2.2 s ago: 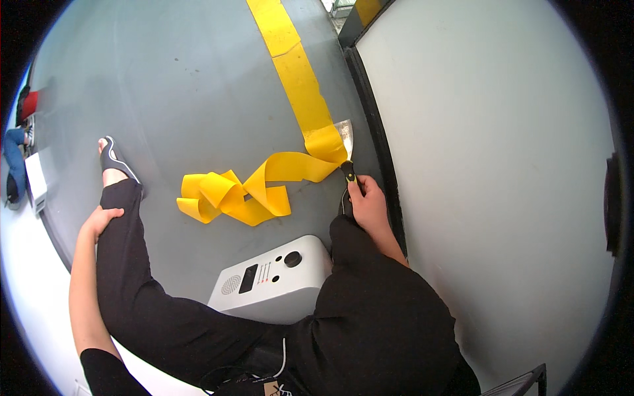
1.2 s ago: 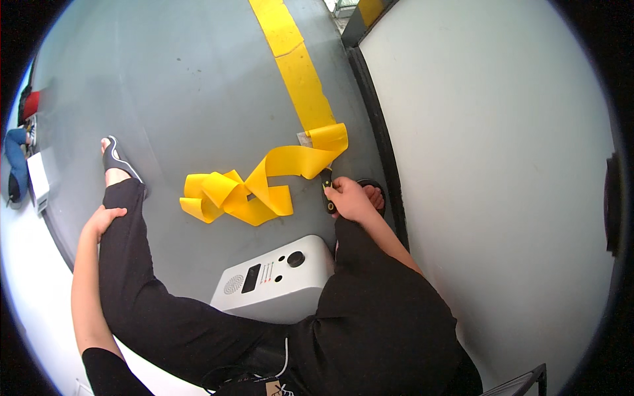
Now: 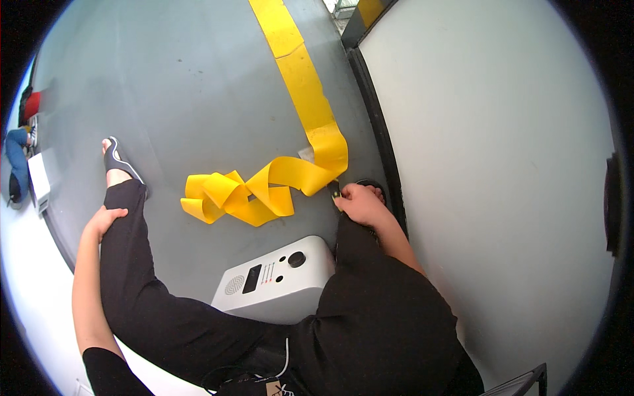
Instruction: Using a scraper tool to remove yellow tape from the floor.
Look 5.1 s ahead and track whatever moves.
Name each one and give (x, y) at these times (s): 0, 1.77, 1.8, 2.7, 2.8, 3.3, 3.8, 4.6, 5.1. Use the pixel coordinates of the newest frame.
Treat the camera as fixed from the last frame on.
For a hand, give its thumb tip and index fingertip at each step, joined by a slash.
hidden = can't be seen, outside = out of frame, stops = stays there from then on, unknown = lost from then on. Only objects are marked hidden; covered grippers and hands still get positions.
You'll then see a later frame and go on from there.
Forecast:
metal scraper with black and yellow handle: (333, 186) (328, 166) (328, 170) (326, 167) (323, 172) (334, 173) (333, 164) (332, 165) (331, 170)
long strip of yellow tape: (271, 176) (265, 171) (265, 171) (300, 232) (306, 242) (294, 215) (294, 215) (300, 217) (314, 230)
left hand: (124, 212)/(119, 207) (124, 214)/(114, 206) (124, 215)/(113, 205) (313, 276)/(325, 254) (300, 316)/(307, 295) (288, 288)/(289, 259) (290, 280)/(298, 257) (296, 250)/(306, 237) (313, 284)/(328, 273)
right hand: (338, 203)/(347, 200) (327, 199)/(328, 195) (328, 203)/(328, 199) (329, 188)/(331, 184) (330, 193)/(334, 187) (340, 197)/(350, 191) (337, 185)/(345, 184) (336, 185)/(341, 183) (337, 194)/(344, 190)

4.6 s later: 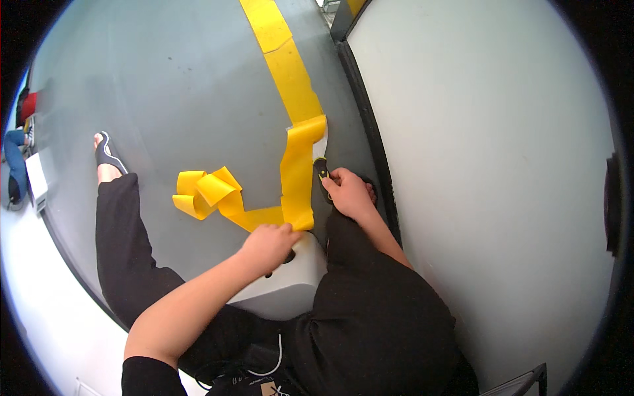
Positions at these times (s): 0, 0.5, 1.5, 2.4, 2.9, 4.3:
long strip of yellow tape: (287, 213) (301, 226) (292, 222) stops
left hand: (283, 247)/(293, 234) (301, 281)/(316, 269) (293, 275)/(300, 267) (295, 278)/(301, 269) stops
right hand: (324, 180)/(329, 178) (325, 190)/(333, 185) (330, 191)/(340, 189) (325, 183)/(332, 182) (324, 174)/(329, 178) (319, 176)/(323, 186)

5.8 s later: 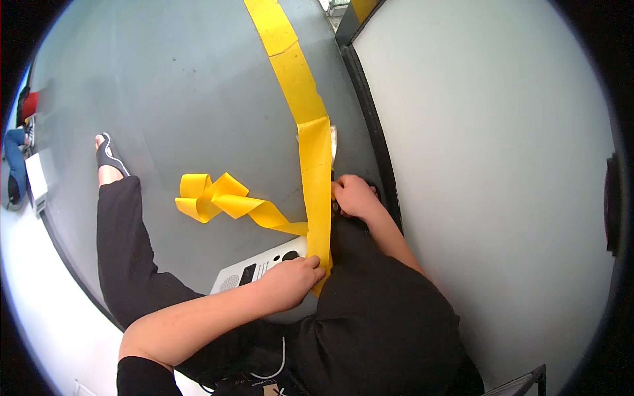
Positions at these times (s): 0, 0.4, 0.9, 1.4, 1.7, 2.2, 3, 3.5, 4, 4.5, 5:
metal scraper with black and yellow handle: (333, 169) (332, 159) (333, 172) (333, 158) (331, 158) (335, 159) (332, 167) (330, 159) (329, 172) (327, 166) (323, 187)
long strip of yellow tape: (313, 226) (311, 225) (313, 224) (315, 223) (315, 223) (320, 225) (283, 193) (297, 214) (298, 224) (296, 220) (300, 224)
left hand: (304, 283)/(317, 275) (302, 285)/(314, 278) (306, 285)/(317, 279) (309, 284)/(320, 278) (312, 285)/(321, 280) (308, 288)/(319, 280) (249, 200)/(249, 195) (275, 252)/(284, 248) (283, 270)/(293, 265) (284, 273)/(293, 266) (281, 289)/(293, 272)
right hand: (333, 187)/(338, 193) (332, 173)/(335, 177) (333, 183)/(338, 188) (332, 173)/(336, 178) (326, 180)/(329, 182) (334, 170)/(336, 172) (328, 177)/(334, 184) (326, 168)/(330, 177) (326, 184)/(333, 192) (325, 185)/(327, 193) (319, 194)/(325, 198)

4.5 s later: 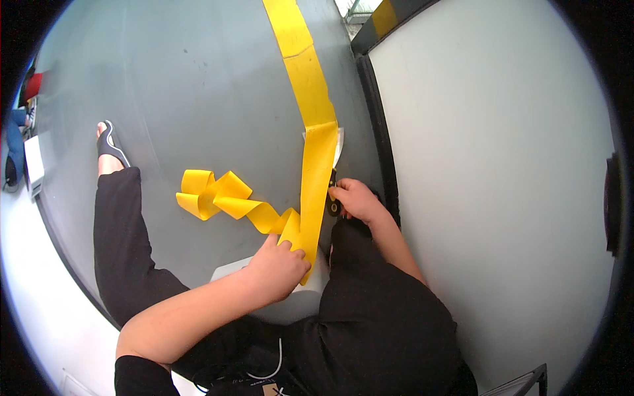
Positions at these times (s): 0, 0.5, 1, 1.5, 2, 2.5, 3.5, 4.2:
metal scraper with black and yellow handle: (334, 171) (328, 191) (323, 177) (333, 161) (330, 172) (323, 175) (327, 170) (324, 161)
long strip of yellow tape: (302, 224) (309, 230) (302, 207) stops
left hand: (287, 276)/(296, 270) (282, 292)/(294, 275) (121, 201)/(100, 187) stops
right hand: (331, 190)/(332, 198) (324, 198)/(329, 203) (320, 193)/(325, 198) (336, 177)/(338, 185) (332, 184)/(336, 192) (326, 186)/(329, 195) (327, 184)/(331, 191) (327, 175)/(328, 183)

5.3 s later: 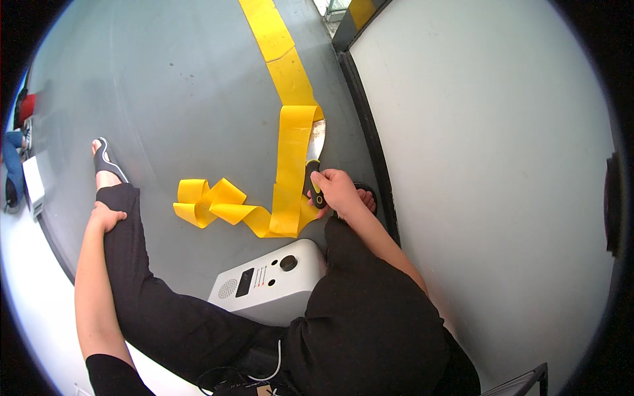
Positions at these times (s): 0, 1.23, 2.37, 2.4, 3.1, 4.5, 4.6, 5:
right hand: (313, 175)/(312, 186) (320, 175)/(320, 184) (320, 172)/(320, 182) (321, 173)/(321, 184) (319, 172)/(319, 181) (320, 174)/(322, 182) (319, 185)/(324, 191) (316, 179)/(321, 181)

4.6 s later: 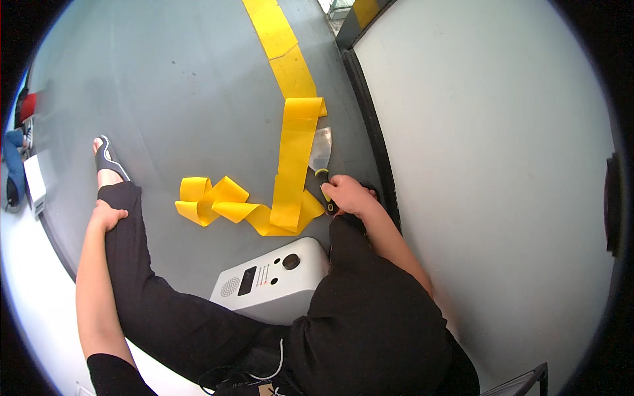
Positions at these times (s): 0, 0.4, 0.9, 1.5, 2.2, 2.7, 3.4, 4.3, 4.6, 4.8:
metal scraper with black and yellow handle: (321, 170) (321, 161) (321, 155) (330, 152) (329, 143) (333, 149) (321, 166) (316, 155) (318, 154) (320, 169)
left hand: (124, 215)/(98, 203) (126, 212)/(99, 199) (126, 215)/(98, 202) (120, 227)/(105, 213) (112, 221)/(100, 211) (118, 206)/(103, 198) stops
right hand: (323, 183)/(328, 189) (320, 178)/(325, 180) (324, 176)/(326, 177) (344, 170)/(343, 171) (335, 166)/(336, 171) (336, 173)/(341, 175) (321, 193)/(329, 193) (319, 175)/(328, 175) (325, 172)/(333, 174) (321, 192)/(330, 193)

